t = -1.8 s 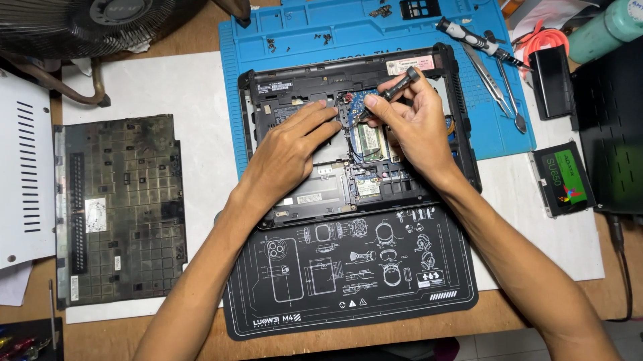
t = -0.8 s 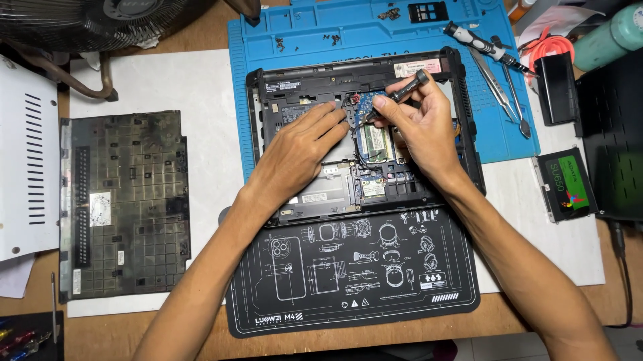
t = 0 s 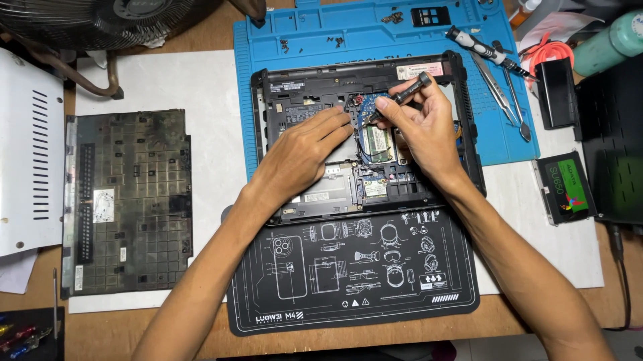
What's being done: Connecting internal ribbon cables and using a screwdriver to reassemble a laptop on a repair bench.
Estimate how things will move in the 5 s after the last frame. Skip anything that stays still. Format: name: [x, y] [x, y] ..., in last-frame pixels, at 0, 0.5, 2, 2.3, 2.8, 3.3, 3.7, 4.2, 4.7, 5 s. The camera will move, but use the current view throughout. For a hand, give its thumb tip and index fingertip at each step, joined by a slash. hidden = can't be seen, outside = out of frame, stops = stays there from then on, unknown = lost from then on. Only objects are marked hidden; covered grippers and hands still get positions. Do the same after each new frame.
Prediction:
dark metal precision screwdriver: [399, 98] [397, 99] [505, 102] [491, 113] stops
thin black internal laptop cable: [365, 163] [365, 163] [365, 163] [365, 163] [365, 163] [364, 163] [364, 162] [367, 164] [374, 163] [378, 162]
left hand: [332, 135]/[350, 133] [330, 135]/[352, 134] [323, 159]/[362, 129] [320, 168]/[359, 131] [358, 173]/[371, 138] [359, 169]/[349, 174] [357, 164]/[347, 171] [358, 167]/[358, 163] [365, 176]/[374, 166] [366, 179]/[380, 165]
right hand: [380, 101]/[392, 91] [378, 102]/[390, 93] [496, 106]/[511, 89] [482, 115]/[494, 102] [490, 109]/[500, 99] [451, 138]/[451, 128] [419, 164]/[421, 154] [399, 181]/[396, 161] [399, 172]/[385, 163] [400, 169]/[391, 162]

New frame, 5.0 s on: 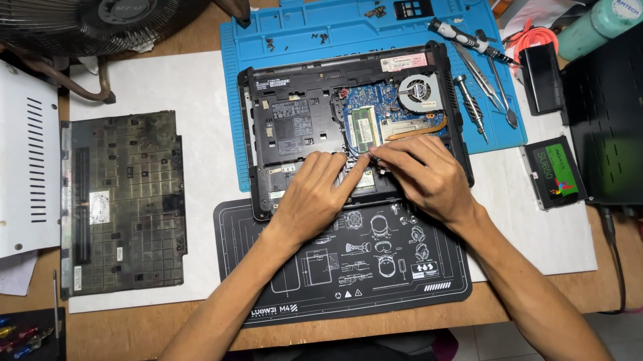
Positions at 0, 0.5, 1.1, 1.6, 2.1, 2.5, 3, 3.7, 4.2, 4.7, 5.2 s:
thin black internal laptop cable: [362, 155] [360, 156] [353, 158] [355, 156] [356, 157] [353, 156] [344, 156] [353, 155] stops
left hand: [350, 172]/[363, 158] [346, 177]/[354, 164] [339, 164]/[340, 160] [349, 175]/[355, 159] [348, 178]/[356, 162] [342, 170]/[341, 167] [331, 161]/[333, 159] [335, 164]/[350, 145] [337, 167]/[344, 156] [339, 162]/[342, 153] [340, 170]/[348, 161]
right hand: [382, 161]/[373, 154] [382, 160]/[373, 152] [386, 162]/[365, 155] [386, 164]/[365, 159] [384, 158]/[372, 154] [380, 161]/[372, 161] [357, 165]/[351, 162] [373, 156]/[373, 154] [372, 160]/[375, 161] [361, 170]/[359, 166] [361, 175]/[352, 173]

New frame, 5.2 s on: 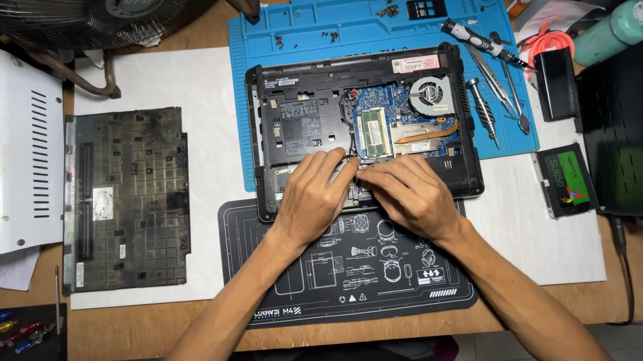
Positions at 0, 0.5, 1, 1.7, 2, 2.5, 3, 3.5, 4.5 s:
right hand: [370, 178]/[360, 176] [374, 163]/[362, 145] [367, 164]/[362, 160] [368, 163]/[364, 160] [378, 161]/[374, 156] [372, 168]/[367, 164] [376, 170]/[366, 167] [383, 167]/[372, 166] [381, 167]/[375, 165]

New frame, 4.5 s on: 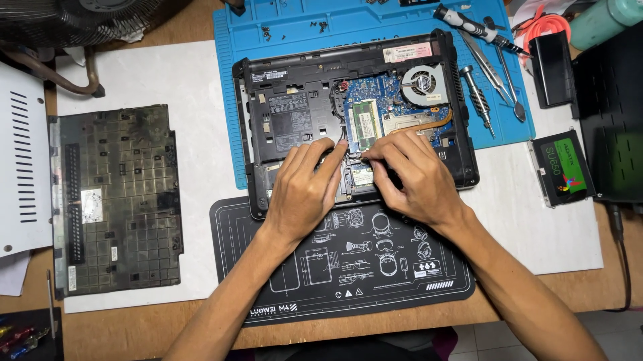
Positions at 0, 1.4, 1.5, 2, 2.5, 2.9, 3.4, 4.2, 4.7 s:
right hand: [373, 160]/[368, 159] [372, 161]/[364, 159] [372, 163]/[364, 160] [369, 160]/[363, 156] [362, 177]/[356, 165] [368, 167]/[363, 163] [367, 174]/[361, 173] [367, 170]/[360, 167] [368, 166]/[361, 160]

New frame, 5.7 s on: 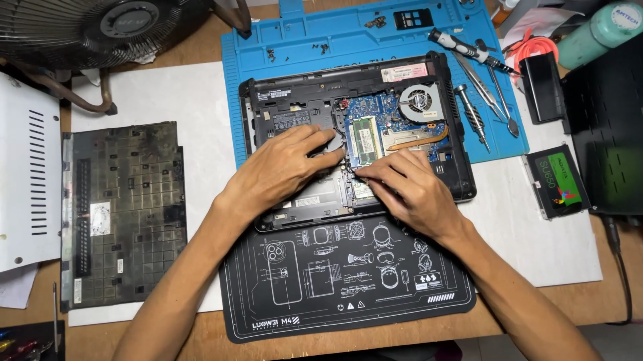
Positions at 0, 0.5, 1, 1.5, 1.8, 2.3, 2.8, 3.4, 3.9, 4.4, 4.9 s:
left hand: [324, 163]/[342, 159] [323, 163]/[341, 161] [320, 165]/[341, 163] [317, 167]/[343, 164] [313, 174]/[343, 165] [312, 180]/[336, 167] [310, 179]/[337, 165] [309, 177]/[336, 166] [303, 168]/[335, 154] [320, 170]/[346, 158] [305, 170]/[338, 163]

